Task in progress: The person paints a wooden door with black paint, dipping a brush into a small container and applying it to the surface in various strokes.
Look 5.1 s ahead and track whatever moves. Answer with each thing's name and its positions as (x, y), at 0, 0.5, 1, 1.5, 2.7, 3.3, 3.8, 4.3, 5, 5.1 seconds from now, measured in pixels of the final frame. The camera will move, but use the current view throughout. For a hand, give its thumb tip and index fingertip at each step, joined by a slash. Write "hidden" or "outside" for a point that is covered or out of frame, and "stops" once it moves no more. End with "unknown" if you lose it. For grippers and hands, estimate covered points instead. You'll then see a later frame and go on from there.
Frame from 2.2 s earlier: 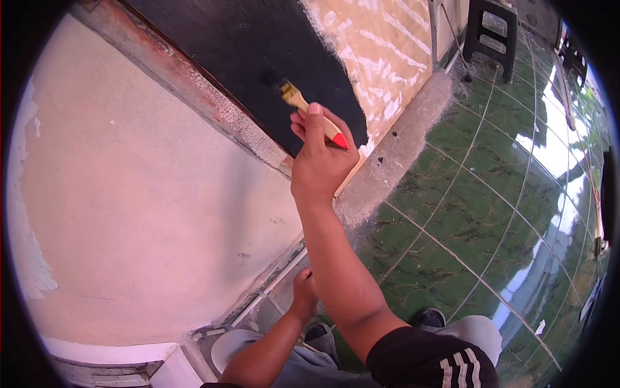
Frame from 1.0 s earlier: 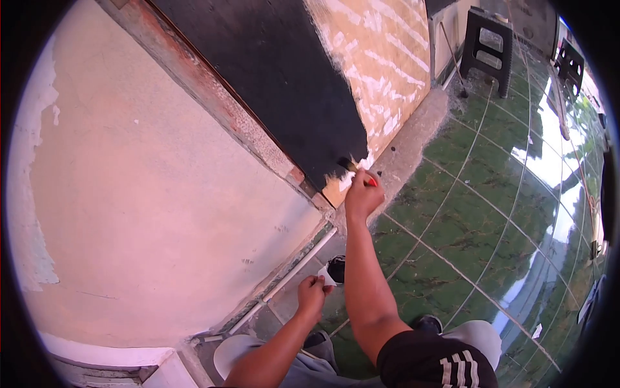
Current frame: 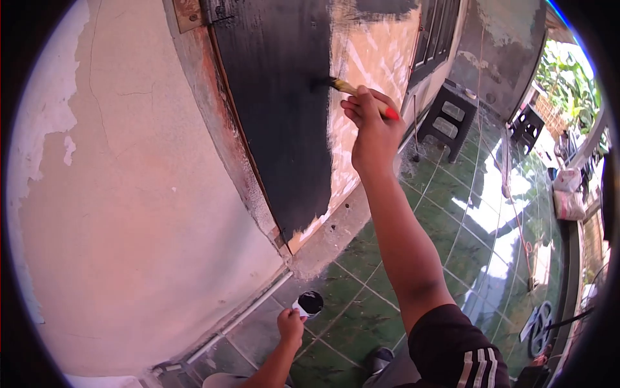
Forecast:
wooden paintbrush with red tip: (355, 94) (347, 124) (355, 177) (347, 103) (324, 42) (297, 55) (278, 144) (296, 124) (295, 73) outside
small can of black paint with white tab handle: (309, 305) (308, 304) (317, 301) (318, 300) (312, 291) stops
right hand: (365, 88)/(359, 91) (348, 118)/(347, 132) (354, 168)/(353, 169) (349, 110)/(346, 106) (325, 47)/(324, 42) (295, 54)/(296, 55) (270, 141)/(273, 138) (294, 125)/(298, 123) (286, 61)/(290, 68) outside/(264, 11)

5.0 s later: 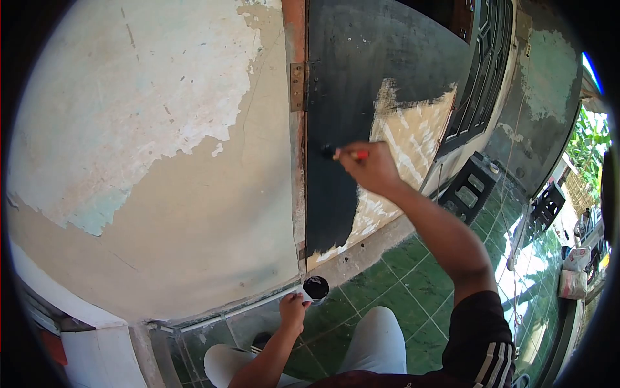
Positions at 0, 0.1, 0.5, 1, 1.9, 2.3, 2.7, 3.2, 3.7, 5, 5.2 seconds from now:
wooden paintbrush with red tip: (344, 154) (342, 117) (342, 84) (368, 19) (370, 139) (387, 109) (385, 157) (410, 43) (369, 61) (364, 94) (387, 25)
right hand: (341, 148)/(342, 150) (335, 113)/(336, 121) (340, 82)/(340, 79) (364, 16)/(359, 26) (369, 140)/(368, 134) (384, 106)/(382, 111) (385, 160)/(382, 159) (409, 44)/(404, 45) (367, 54)/(367, 65) (361, 84)/(362, 91) (390, 23)/(385, 27)

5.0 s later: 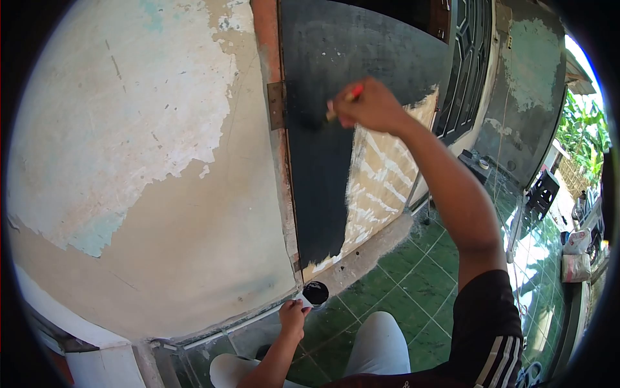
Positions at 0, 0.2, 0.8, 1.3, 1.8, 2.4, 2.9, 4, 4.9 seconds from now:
wooden paintbrush with red tip: (339, 108) (357, 37) (378, 111) (311, 268) (310, 271) (328, 269) (379, 62) (360, 35) (362, 20)
small can of black paint with white tab handle: (314, 294) (315, 296) (310, 290) (303, 277) (302, 277) (304, 273) (305, 279) (307, 284) (308, 285)
left hand: (299, 299)/(303, 304) (300, 300)/(303, 304) (294, 296)/(297, 299) (288, 284)/(294, 288) (289, 285)/(294, 290) (285, 282)/(291, 288) (288, 287)/(293, 293) (290, 290)/(294, 296) (290, 292)/(295, 298)
right hand: (335, 98)/(337, 105) (359, 34)/(355, 39) (380, 104)/(379, 106) (310, 268)/(312, 265) (306, 273)/(311, 273) (330, 267)/(330, 264) (386, 60)/(382, 61) (363, 27)/(363, 34) (360, 16)/(359, 20)

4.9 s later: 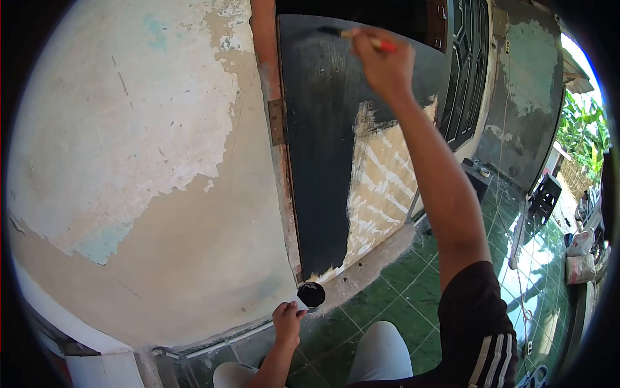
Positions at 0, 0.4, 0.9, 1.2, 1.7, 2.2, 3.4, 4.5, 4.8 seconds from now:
wooden paintbrush with red tip: (356, 37) (341, 59) (352, 75) (349, 81) (366, 80) (369, 100) (350, 170) (357, 192) (357, 205)
small can of black paint with white tab handle: (310, 296) (311, 297) (312, 299) (314, 296) (313, 299) (314, 297) (313, 297) (303, 315) (314, 298)
right hand: (355, 34)/(354, 36) (340, 52)/(342, 57) (348, 78)/(351, 73) (347, 82)/(349, 79) (366, 80)/(366, 78) (368, 97)/(371, 102) (350, 168)/(347, 169) (356, 191)/(355, 192) (356, 208)/(357, 204)

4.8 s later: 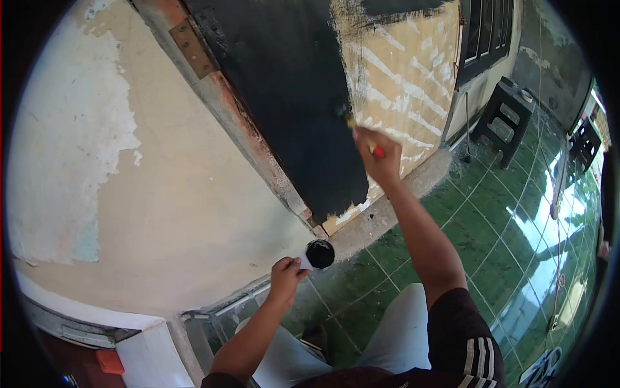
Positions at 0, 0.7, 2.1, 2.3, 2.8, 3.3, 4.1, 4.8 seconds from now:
wooden paintbrush with red tip: (359, 132) (385, 178) (348, 247) (349, 241) (346, 242) (348, 233) (372, 219) (365, 222)
small can of black paint with white tab handle: (320, 255) (348, 243) (342, 251) (346, 251) (343, 251) (337, 244) (330, 245) (332, 251)
left hand: (298, 259)/(302, 265) (336, 241)/(337, 245) (331, 249)/(334, 254) (334, 247)/(333, 252) (333, 247)/(332, 250) (323, 241)/(326, 247) (312, 244)/(316, 249) (312, 251)/(314, 254)
right hand: (358, 136)/(360, 130) (383, 176)/(386, 177) (351, 250)/(351, 248) (351, 242)/(351, 241) (348, 243)/(350, 242) (351, 234)/(351, 232) (381, 225)/(380, 221) (367, 222)/(367, 221)

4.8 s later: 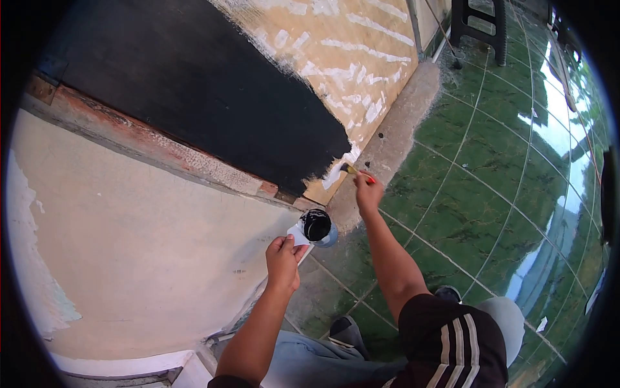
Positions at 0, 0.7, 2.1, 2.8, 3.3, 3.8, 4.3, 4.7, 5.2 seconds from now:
wooden paintbrush with red tip: (356, 174) (352, 161) (371, 170) (351, 190) (348, 180) (345, 168) (352, 177) (342, 189) (331, 192)
small can of black paint with white tab handle: (317, 227) (321, 245) (337, 241) (326, 244) (328, 243) (328, 243) (327, 244) (326, 248) (318, 263)
left hand: (290, 236)/(294, 239) (293, 254)/(299, 259) (313, 248)/(319, 252) (305, 252)/(310, 253) (307, 251)/(313, 253) (308, 251)/(314, 254) (307, 251)/(313, 256) (307, 255)/(312, 259) (296, 275)/(300, 278)
right hand: (359, 173)/(359, 172) (356, 159)/(354, 157) (374, 171)/(374, 169) (354, 190)/(355, 189) (356, 181)/(352, 179) (353, 169)/(349, 166) (362, 181)/(357, 178) (353, 193)/(348, 188) (342, 198)/(337, 193)

